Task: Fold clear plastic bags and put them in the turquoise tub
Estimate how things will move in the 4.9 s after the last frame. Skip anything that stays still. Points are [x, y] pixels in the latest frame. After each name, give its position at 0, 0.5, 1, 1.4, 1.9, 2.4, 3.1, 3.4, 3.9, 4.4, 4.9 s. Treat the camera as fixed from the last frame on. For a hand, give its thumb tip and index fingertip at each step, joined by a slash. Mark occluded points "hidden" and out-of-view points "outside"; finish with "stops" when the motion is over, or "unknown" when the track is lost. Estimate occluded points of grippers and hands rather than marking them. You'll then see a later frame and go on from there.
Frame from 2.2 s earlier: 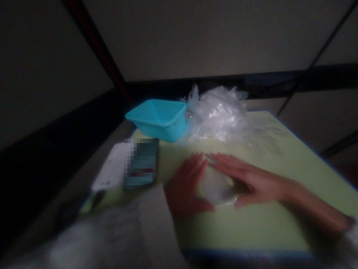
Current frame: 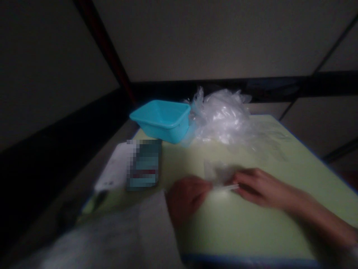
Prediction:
small folded clear plastic bag: [222, 179] [219, 171] [214, 171] [214, 171] [218, 171] stops
left hand: [208, 191]/[213, 192] [206, 179]/[204, 160] [208, 176]/[203, 160] [202, 168]/[202, 158] [224, 196]/[219, 169] [225, 198]/[219, 170] [225, 195]/[219, 168] [223, 198]/[219, 170] [221, 197]/[217, 168] [208, 186]/[210, 161] [207, 185]/[211, 163]
right hand: [235, 189]/[234, 192] [229, 171]/[232, 161] [218, 188]/[212, 165] [216, 190]/[213, 165] [215, 195]/[215, 164] [215, 195]/[214, 165] [216, 194]/[215, 162] [215, 195]/[215, 164] [216, 196]/[216, 165] [231, 179]/[230, 179] [232, 178]/[226, 177]

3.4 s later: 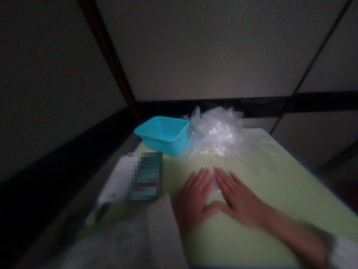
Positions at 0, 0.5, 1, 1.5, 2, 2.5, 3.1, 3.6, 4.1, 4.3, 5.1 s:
small folded clear plastic bag: [216, 182] [216, 183] [217, 182] [216, 181] [220, 180] [209, 172] [210, 174] [209, 175] [223, 178] [253, 177] [225, 181]
turquoise plastic tub: [163, 134] [163, 134] [163, 134] [163, 134] [163, 134] [163, 134] [163, 134] [164, 134] [172, 127] [189, 139] [217, 174]
left hand: [221, 210]/[217, 182] [220, 209]/[215, 180] [207, 198]/[209, 173] [206, 198]/[209, 175] [208, 183]/[204, 188] [200, 178]/[199, 185] [189, 167]/[192, 153] [178, 146]/[178, 141] [176, 155]/[182, 154] [183, 176]/[190, 173] [201, 210]/[209, 220]
right hand: [214, 208]/[213, 176] [215, 208]/[214, 176] [228, 191]/[228, 191] [229, 189]/[224, 188] [227, 174]/[230, 168] [213, 167]/[217, 157] [214, 170]/[216, 161] [214, 170]/[216, 162] [226, 163]/[225, 152] [248, 152]/[247, 140] [230, 163]/[217, 169]

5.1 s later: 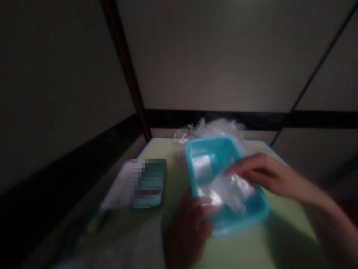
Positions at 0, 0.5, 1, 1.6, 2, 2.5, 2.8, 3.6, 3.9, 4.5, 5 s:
small folded clear plastic bag: [232, 191] [220, 181] [220, 192] [222, 192] [223, 193] [223, 190] [203, 160] hidden hidden hidden hidden
turquoise plastic tub: [224, 184] [223, 185] [225, 185] [225, 186] [225, 187] [226, 184] [199, 149] [169, 140] stops
left hand: [208, 221]/[215, 232] [206, 222]/[217, 221] [212, 225]/[219, 228] [215, 227]/[221, 232] [213, 225]/[221, 232] [214, 224]/[220, 233] [191, 188]/[195, 193] [176, 152]/[176, 148] [184, 164]/[185, 155] [189, 189]/[192, 189] [195, 187]/[195, 188]
right hand: [237, 173]/[225, 179] [234, 176]/[220, 177] [232, 183]/[226, 190] [223, 177]/[212, 173] [227, 185]/[222, 190] [227, 183]/[219, 185] [247, 162]/[241, 162] [230, 179]/[230, 183] [230, 180]/[229, 184] [228, 180]/[229, 184] [225, 173]/[222, 165]

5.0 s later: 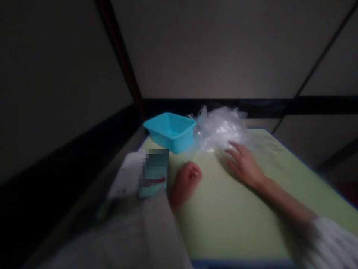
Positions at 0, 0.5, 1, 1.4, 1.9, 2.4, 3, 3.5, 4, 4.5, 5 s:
large clear plastic bag: hidden hidden [229, 139] [228, 144] [247, 166] [232, 174] [230, 189] [230, 192] [229, 192] [232, 192] [230, 197]
left hand: [199, 175]/[199, 176] [201, 176]/[202, 178] [201, 177]/[202, 179] [201, 178]/[202, 174] [200, 170]/[199, 161] [207, 176]/[200, 161] [197, 184]/[199, 167] [202, 186]/[213, 181] [217, 210]/[227, 198] [220, 221]/[230, 202] [216, 207]/[221, 184]
right hand: [228, 161]/[224, 153] [223, 146]/[223, 132] [233, 147]/[228, 142] [229, 158]/[225, 162] [301, 132]/[290, 135] [241, 145]/[238, 152] [230, 171]/[230, 174] [239, 177]/[240, 179] [240, 178]/[223, 173] [254, 160]/[249, 164] [224, 180]/[208, 168]

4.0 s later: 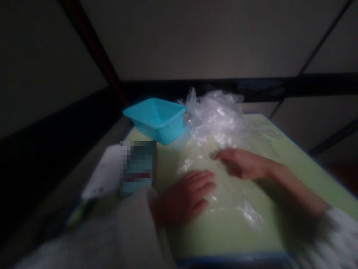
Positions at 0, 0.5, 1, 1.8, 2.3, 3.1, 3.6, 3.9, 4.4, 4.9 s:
large clear plastic bag: [221, 183] [224, 183] [221, 189] [218, 190] [217, 189] [220, 189] [219, 187] [222, 186] [226, 189] [225, 187]
left hand: [207, 203]/[218, 189] [210, 214]/[222, 194] [207, 199]/[212, 176] [208, 209]/[209, 174] [208, 192]/[209, 165] [203, 196]/[200, 166] [202, 195]/[200, 165] [203, 191]/[206, 161] [211, 220]/[215, 183] [229, 251]/[240, 215]
right hand: [233, 168]/[216, 163] [249, 148]/[244, 152] [216, 172]/[198, 160] [217, 170]/[213, 151] [214, 166]/[207, 149] [212, 169]/[208, 151] [221, 163]/[215, 147] [225, 165]/[223, 169] [272, 232]/[278, 223] [297, 261]/[282, 258]

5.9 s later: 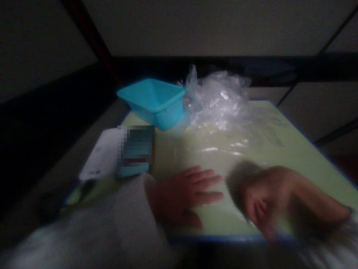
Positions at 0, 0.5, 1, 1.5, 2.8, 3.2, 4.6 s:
large clear plastic bag: [223, 173] [221, 176] [220, 176] [219, 177] [229, 188] [229, 179] [225, 176]
left hand: [209, 235]/[225, 199] [208, 199]/[214, 167] [208, 209]/[214, 170] [210, 205]/[213, 166] [193, 194]/[225, 202] [176, 138]/[201, 144] [203, 184]/[209, 159]
right hand: [273, 241]/[276, 238] [249, 211]/[247, 208] [243, 209]/[246, 209] [242, 209]/[248, 209] [269, 193]/[269, 189] [244, 138]/[237, 142] [239, 144]/[246, 151]

